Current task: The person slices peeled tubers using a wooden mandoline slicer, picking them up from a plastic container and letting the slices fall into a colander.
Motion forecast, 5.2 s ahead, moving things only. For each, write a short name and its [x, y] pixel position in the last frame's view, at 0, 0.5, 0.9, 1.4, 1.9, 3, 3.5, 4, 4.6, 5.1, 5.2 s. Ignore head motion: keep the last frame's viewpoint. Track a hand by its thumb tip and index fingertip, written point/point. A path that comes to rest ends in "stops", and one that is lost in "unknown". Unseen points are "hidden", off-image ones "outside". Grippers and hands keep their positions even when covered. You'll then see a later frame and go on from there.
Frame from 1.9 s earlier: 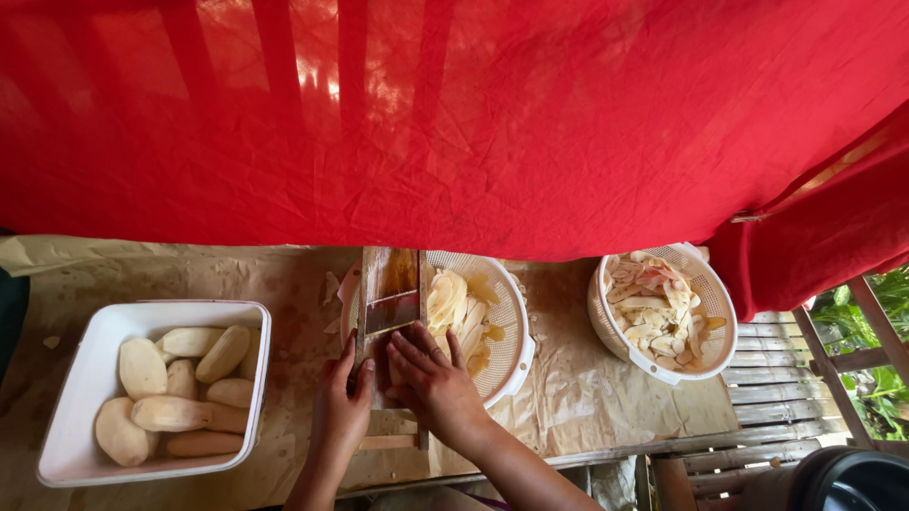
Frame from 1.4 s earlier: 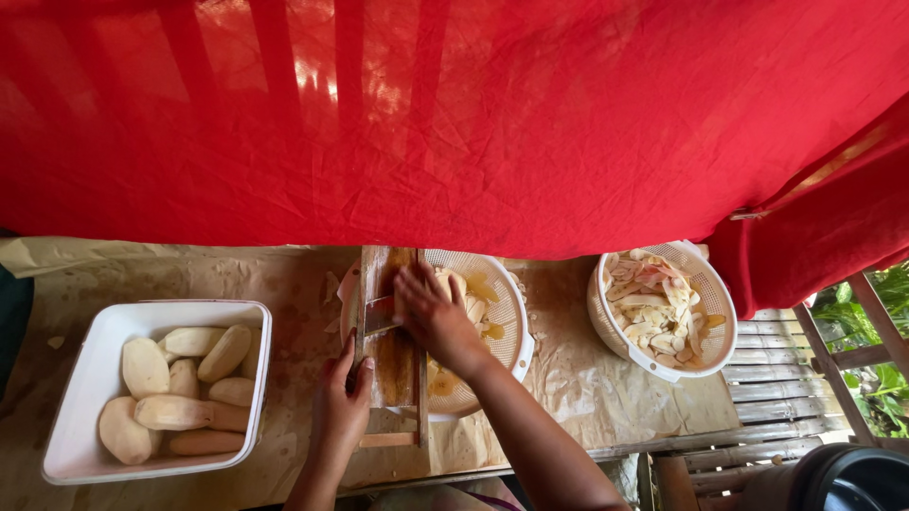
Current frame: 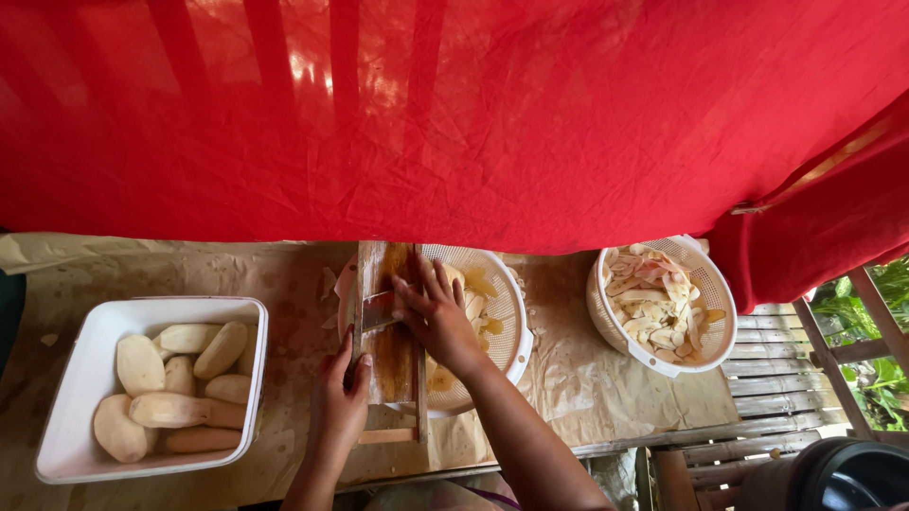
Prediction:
thin remnant of peeled tuber: [405, 304] [398, 346] [402, 315] [400, 347] [404, 297] [402, 304] [406, 316] [403, 331] [411, 290] hidden hidden
left hand: [369, 358]/[350, 327] [367, 354]/[350, 324] [368, 352]/[352, 325] [369, 359]/[350, 327] [367, 356]/[351, 328] [370, 357]/[352, 329] [370, 359]/[353, 329] [370, 360]/[353, 330] [371, 363]/[355, 329] [369, 362]/[355, 338] [352, 365]/[342, 339]
right hand: [394, 318]/[392, 283] [390, 366]/[385, 332] [394, 333]/[393, 300] [393, 358]/[387, 328] [395, 308]/[389, 285] [397, 318]/[395, 293] [400, 330]/[395, 311] [401, 336]/[398, 317] [403, 292]/[409, 279] [432, 218]/[442, 225] [441, 216]/[451, 222]

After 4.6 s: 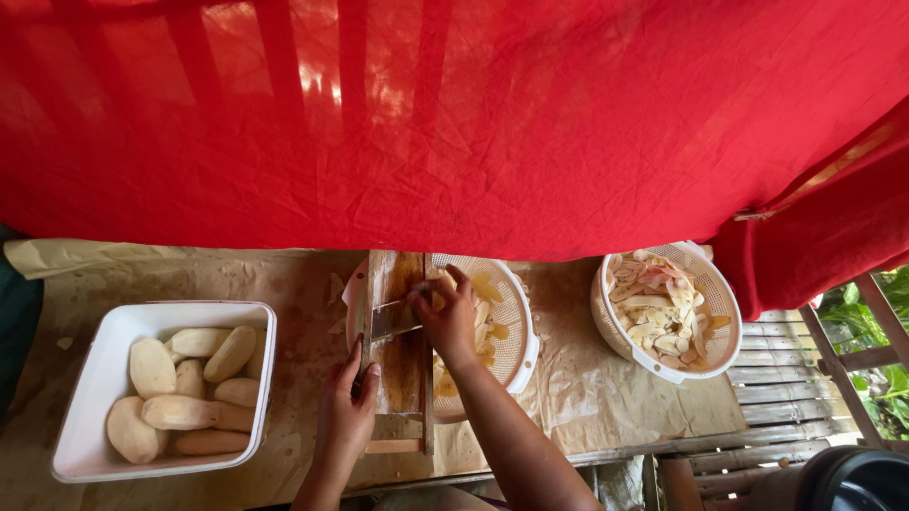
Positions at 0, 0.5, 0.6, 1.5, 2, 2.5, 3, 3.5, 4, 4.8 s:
wooden mandoline slicer: [398, 346] [403, 342] [402, 346] [402, 345] [402, 345] [402, 345] [402, 345] [402, 345] [398, 346] [404, 328]
long peeled tuber: [180, 413] [180, 413] [180, 413] [199, 396] [381, 378] [403, 366] [424, 371] [429, 373] [411, 368] [416, 370]
left hand: [378, 367]/[362, 334] [376, 367]/[362, 343] [359, 369]/[350, 343] [202, 419]/[190, 391] [394, 396]/[373, 374] [405, 383]/[387, 350] [424, 389]/[418, 365] [421, 393]/[404, 349] [383, 376]/[358, 346] [392, 362]/[368, 332]
right hand: [410, 297]/[415, 285] [438, 225]/[447, 232] [446, 222]/[456, 229] [443, 330]/[439, 320] [402, 364]/[399, 348] [543, 316]/[541, 291] [534, 315]/[531, 306] [433, 387]/[425, 349] [420, 386]/[416, 351] [417, 390]/[415, 349]

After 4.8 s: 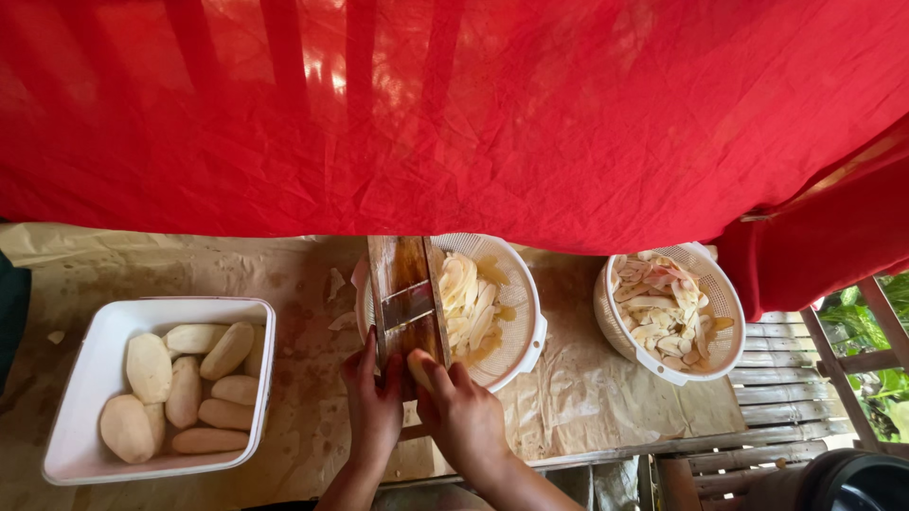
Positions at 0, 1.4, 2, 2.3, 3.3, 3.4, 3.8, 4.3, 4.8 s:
long peeled tuber: [423, 372] [411, 335] [417, 366] [403, 247] [421, 389] [411, 340] [409, 308] [406, 253] [411, 301]
right hand: [423, 391]/[421, 349] [415, 351]/[417, 320] [420, 389]/[414, 351] [402, 261]/[401, 235] [424, 413]/[424, 378] [426, 363]/[423, 332] [418, 330]/[414, 299] [409, 265]/[409, 238] [416, 318]/[415, 294]

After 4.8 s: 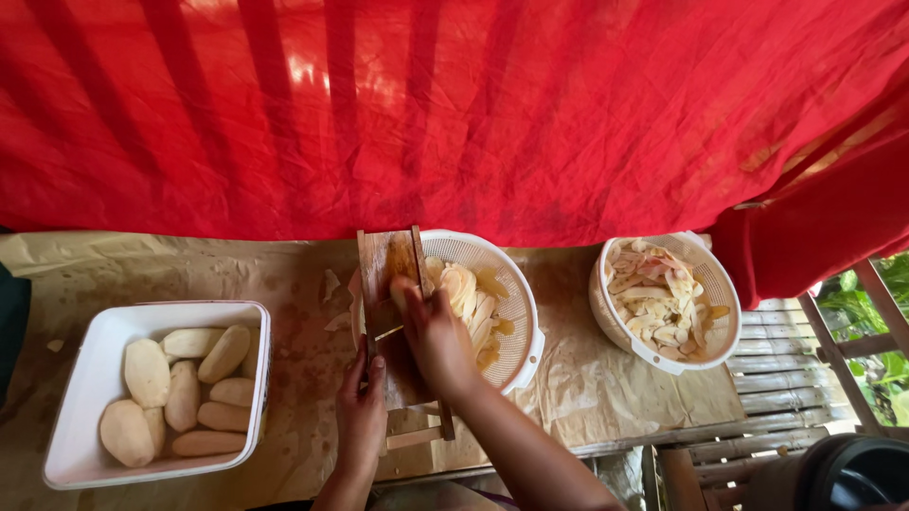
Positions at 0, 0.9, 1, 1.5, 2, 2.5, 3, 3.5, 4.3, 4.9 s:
long peeled tuber: [403, 298] [403, 259] [411, 314] [395, 255] [408, 312] [418, 385] [407, 293] [402, 257] [409, 280] [418, 341]
right hand: [409, 315]/[408, 291] [404, 279]/[402, 250] [416, 339]/[413, 303] [396, 266]/[392, 240] [412, 328]/[411, 305] [421, 392]/[416, 359] [408, 307]/[405, 281] [405, 266]/[399, 245] [414, 290]/[406, 269] [414, 376]/[415, 314]

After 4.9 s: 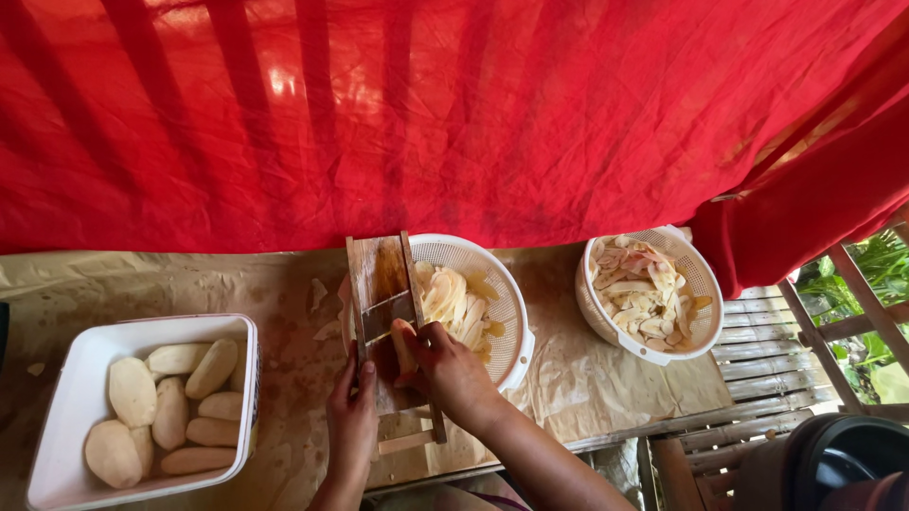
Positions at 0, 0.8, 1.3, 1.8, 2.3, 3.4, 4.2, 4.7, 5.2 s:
wooden mandoline slicer: [391, 339] [391, 341] [391, 350] [392, 342] [390, 343] [392, 348] [393, 344] [355, 346] [347, 338]
long peeled tuber: [405, 348] [398, 329] [388, 271] [406, 340] [389, 270] [409, 377] [405, 329] [375, 271] [369, 258]
left hand: [370, 368]/[358, 346] [372, 374]/[361, 353] [367, 369]/[354, 349] [371, 374]/[357, 351] [368, 372]/[355, 350] [371, 369]/[357, 346] [371, 370]/[357, 346] [323, 366]/[336, 360] [308, 354]/[312, 337]
right hand: [403, 383]/[401, 322] [391, 364]/[393, 303] [380, 295]/[387, 246] [397, 374]/[402, 314] [381, 299]/[378, 249] [398, 403]/[399, 347] [395, 361]/[395, 306] [430, 294]/[425, 271] [414, 355]/[409, 351]

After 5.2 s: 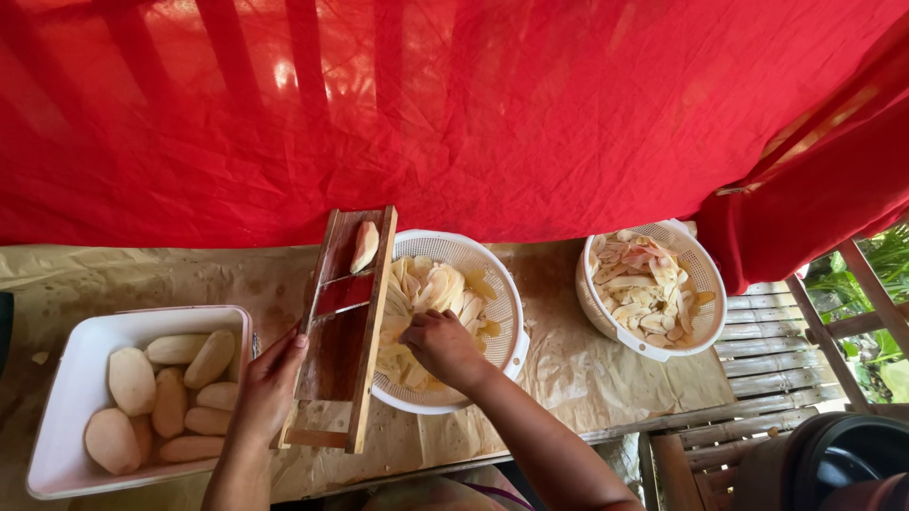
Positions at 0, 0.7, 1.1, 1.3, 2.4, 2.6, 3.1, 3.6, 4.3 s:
wooden mandoline slicer: [342, 326] [383, 341] [382, 337] [384, 336] [386, 341] stops
long peeled tuber: [365, 247] [398, 271] [394, 372] [395, 347] [398, 347] [394, 277] [381, 372] [396, 281] [397, 278]
left hand: [303, 341]/[308, 325] [357, 369]/[356, 345] [356, 359]/[348, 333] [357, 357]/[352, 334] [363, 366]/[353, 340] [359, 367]/[348, 339] [358, 361]/[349, 335] [360, 364]/[353, 339] [358, 368]/[353, 345]
right hand: [409, 345]/[404, 340] [396, 299]/[391, 260] [388, 399]/[382, 349] [388, 384]/[387, 330] [394, 371]/[386, 323] [390, 304]/[386, 262] [375, 404]/[368, 352] [387, 316]/[386, 274] [389, 305]/[386, 263]

